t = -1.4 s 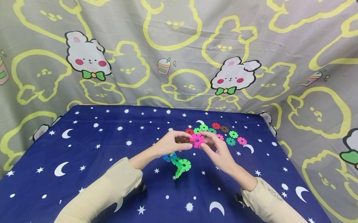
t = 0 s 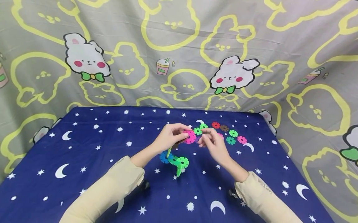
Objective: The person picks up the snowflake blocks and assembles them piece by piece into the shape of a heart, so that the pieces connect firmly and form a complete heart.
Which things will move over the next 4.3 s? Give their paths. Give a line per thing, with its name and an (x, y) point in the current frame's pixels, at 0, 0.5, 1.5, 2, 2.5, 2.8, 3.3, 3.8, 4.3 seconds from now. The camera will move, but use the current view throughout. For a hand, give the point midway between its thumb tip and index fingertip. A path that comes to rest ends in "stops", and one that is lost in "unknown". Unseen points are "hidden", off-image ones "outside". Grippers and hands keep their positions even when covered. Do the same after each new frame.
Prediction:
right hand: (202, 134) (202, 144) (198, 145) (199, 142) (201, 133) (199, 134) stops

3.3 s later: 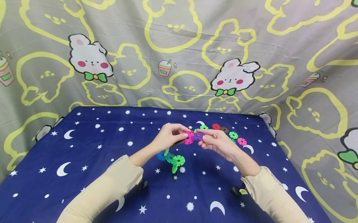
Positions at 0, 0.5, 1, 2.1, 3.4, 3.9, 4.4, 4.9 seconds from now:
magenta snowflake block: (189, 138) (189, 138) (187, 138) (185, 139) (182, 139) (181, 139) (180, 137) (181, 136)
purple snowflake block: (197, 136) (197, 137) (196, 135) (194, 142) (190, 140) (190, 140) (189, 137) (189, 136)
pink snowflake block: hidden hidden hidden hidden (214, 146) (208, 146) (203, 135) (200, 135)
left hand: (190, 135) (191, 135) (189, 135) (198, 145) (194, 142) stops
right hand: (200, 135) (198, 135) (198, 133) (199, 141) (215, 148) (207, 145) (204, 134) (203, 135)

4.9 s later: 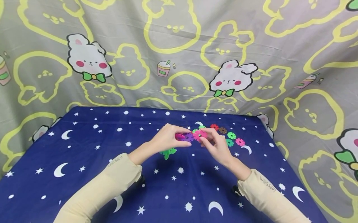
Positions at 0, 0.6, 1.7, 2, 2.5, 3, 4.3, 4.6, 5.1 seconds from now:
multicolored snowflake block chain: (168, 152) (168, 153) (166, 154) (168, 153) (167, 153) (166, 153) (160, 153) stops
pink snowflake block: (199, 136) (198, 136) (195, 135) (197, 134) (197, 134) (195, 132) (189, 132) stops
teal snowflake block: (229, 142) (229, 142) (229, 142) (229, 142) (229, 142) (229, 142) (224, 148) (221, 150) (209, 137)
left hand: (192, 140) (192, 139) (192, 137) (194, 136) (197, 131) (195, 129) (190, 129) stops
right hand: (201, 136) (200, 137) (198, 137) (200, 137) (198, 138) (203, 135) (225, 150) (223, 150) (210, 134)

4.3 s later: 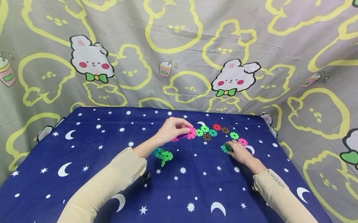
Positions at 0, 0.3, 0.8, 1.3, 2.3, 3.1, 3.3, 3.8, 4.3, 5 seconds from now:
multicolored snowflake block chain: (162, 154) (162, 154) (162, 153) (163, 151) (160, 149) (162, 152) (161, 148) (180, 115) (192, 102) (184, 127)
magenta snowflake block: (176, 139) (176, 140) (176, 139) hidden hidden hidden (179, 132) (195, 117) (208, 109) (185, 129)
purple snowflake block: hidden hidden hidden hidden hidden (184, 137) (189, 131) (203, 119) (215, 112) (192, 133)
pink snowflake block: (191, 133) (190, 133) (190, 133) (193, 134) (190, 133) (191, 134) (193, 131) (211, 122) (221, 118) (200, 136)
teal snowflake block: (226, 148) (224, 150) (211, 137) (203, 132) (199, 133) (200, 135) (204, 132) (222, 127) (227, 122) (204, 141)
left hand: (192, 129) (192, 130) (192, 130) (195, 132) (194, 130) (194, 129) (191, 120) (166, 106) (166, 110) (183, 123)
right hand: (228, 150) (225, 151) (212, 134) (205, 130) (200, 132) (201, 136) (205, 133) (221, 125) (227, 125) (207, 141)

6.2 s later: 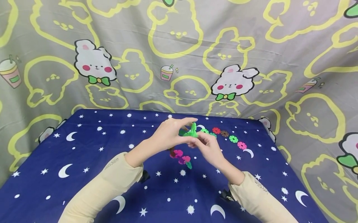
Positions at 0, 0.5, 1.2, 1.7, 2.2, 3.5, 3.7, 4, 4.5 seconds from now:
multicolored snowflake block chain: (177, 149) (168, 149) (164, 151) (165, 150) (164, 150) (167, 151) (169, 151) stops
magenta snowflake block: (177, 154) (169, 155) (165, 157) (168, 155) (167, 157) (170, 161) (173, 162) stops
purple snowflake block: (181, 160) (174, 161) (170, 164) (172, 161) (172, 163) (174, 169) (178, 170) (177, 170) (179, 172)
pink snowflake block: (185, 160) (178, 162) (174, 165) (176, 163) (175, 165) (178, 172) (181, 173) stops
teal snowflake block: (189, 165) (183, 169) (177, 171) (180, 169) (179, 170) (180, 179) (185, 181) stops
brown snowflake block: hidden hidden (205, 142) (203, 135) (201, 121) (195, 124) stops
left hand: (197, 131) (190, 130) (188, 134) (187, 130) (188, 133) (194, 139) (194, 138) (194, 122) (195, 125)
right hand: (190, 140) (199, 132) (205, 144) (204, 136) (204, 119) (196, 123) (198, 124) (199, 126) (199, 127)

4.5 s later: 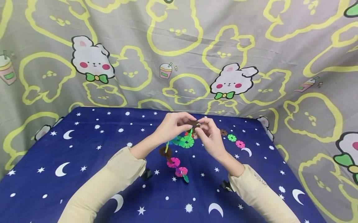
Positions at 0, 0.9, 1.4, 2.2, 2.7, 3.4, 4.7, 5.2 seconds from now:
multicolored snowflake block chain: (168, 152) (162, 150) (162, 151) (161, 151) (164, 151) (169, 150) (170, 148) (177, 147)
magenta snowflake block: (173, 163) (165, 160) (167, 161) (166, 161) (170, 160) (176, 157) (175, 155) (183, 152)
purple snowflake block: (178, 171) (170, 168) (171, 168) (170, 168) (175, 167) (181, 164) (179, 161) (188, 158)
pink snowflake block: (182, 172) (174, 170) (175, 171) (174, 171) (179, 169) (185, 164) (183, 162) (193, 158)
teal snowflake block: (186, 178) (177, 177) (179, 178) (178, 177) (184, 176) (190, 170) (187, 168) (198, 163)
brown snowflake block: (195, 124) (187, 125) (188, 126) (187, 125) (187, 122) (190, 120) (190, 125) (187, 123)
light green snowflake block: (197, 134) (197, 134) (199, 148) (199, 146) (200, 127) stops
left hand: (195, 124) (188, 122) (189, 122) (187, 122) (187, 119) (189, 118) (191, 124) (192, 120)
right hand: (198, 126) (200, 136) (199, 149) (199, 148) (200, 126) (199, 123) (196, 128) (197, 126)

